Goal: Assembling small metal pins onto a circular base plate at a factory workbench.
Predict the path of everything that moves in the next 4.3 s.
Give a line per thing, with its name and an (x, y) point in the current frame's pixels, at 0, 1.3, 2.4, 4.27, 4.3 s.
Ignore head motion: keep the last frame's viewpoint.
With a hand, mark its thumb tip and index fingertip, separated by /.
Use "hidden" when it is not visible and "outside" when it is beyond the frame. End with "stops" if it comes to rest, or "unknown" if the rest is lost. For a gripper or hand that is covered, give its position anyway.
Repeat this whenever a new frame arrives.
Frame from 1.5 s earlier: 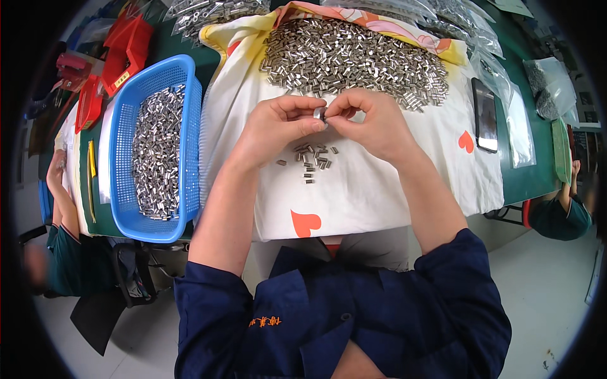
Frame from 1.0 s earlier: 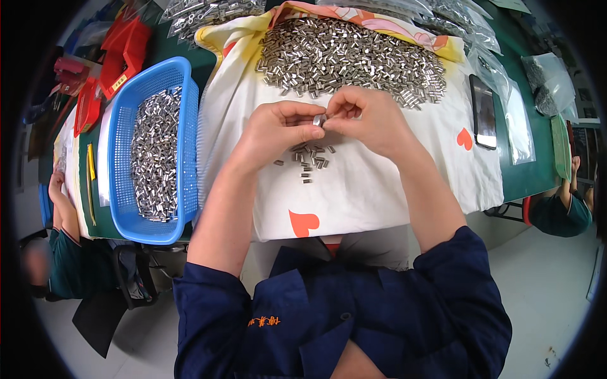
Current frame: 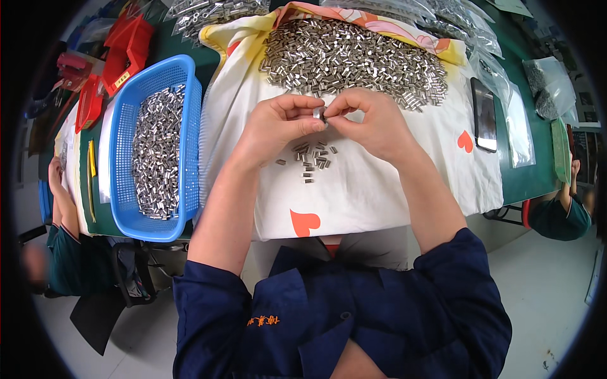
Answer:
round metal base plate: (320, 114) (321, 112) (326, 126) (321, 114) (322, 114)
left hand: (318, 123)/(320, 105) (319, 120)/(319, 101) (324, 138)/(328, 119) (322, 126)/(323, 107) (321, 123)/(321, 105)
right hand: (335, 120)/(334, 114) (338, 114)/(337, 111) (358, 106)/(357, 107) (344, 109)/(343, 105) (340, 112)/(340, 108)

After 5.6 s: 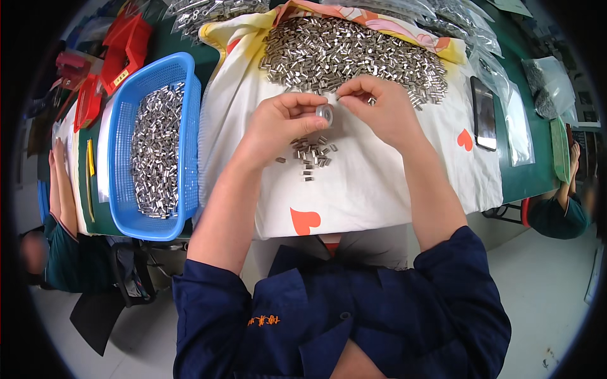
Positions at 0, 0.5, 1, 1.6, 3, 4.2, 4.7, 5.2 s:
round metal base plate: (324, 114) (319, 107) (338, 138) (321, 108) (326, 123) (320, 115) (326, 123) (315, 105)
left hand: (321, 122)/(323, 103) (318, 115)/(319, 98) (331, 149)/(337, 129) (317, 118)/(318, 96) (327, 135)/(331, 117) (318, 124)/(321, 107) (326, 130)/(329, 113) (312, 111)/(313, 93)
right hand: (344, 102)/(343, 96) (334, 113)/(334, 105) (362, 94)/(362, 90) (344, 106)/(342, 104) (330, 105)/(327, 98) (334, 118)/(334, 111) (335, 102)/(332, 98) (332, 109)/(327, 102)

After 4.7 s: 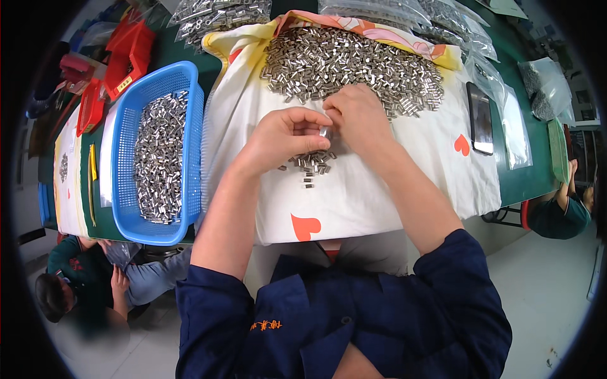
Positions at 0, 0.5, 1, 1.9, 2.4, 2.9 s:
round metal base plate: (324, 132) (314, 115) stops
left hand: (325, 139)/(327, 122) (311, 120)/(312, 103) (316, 123)/(316, 109) (312, 118)/(315, 101) (315, 119)/(316, 103) (314, 122)/(315, 106)

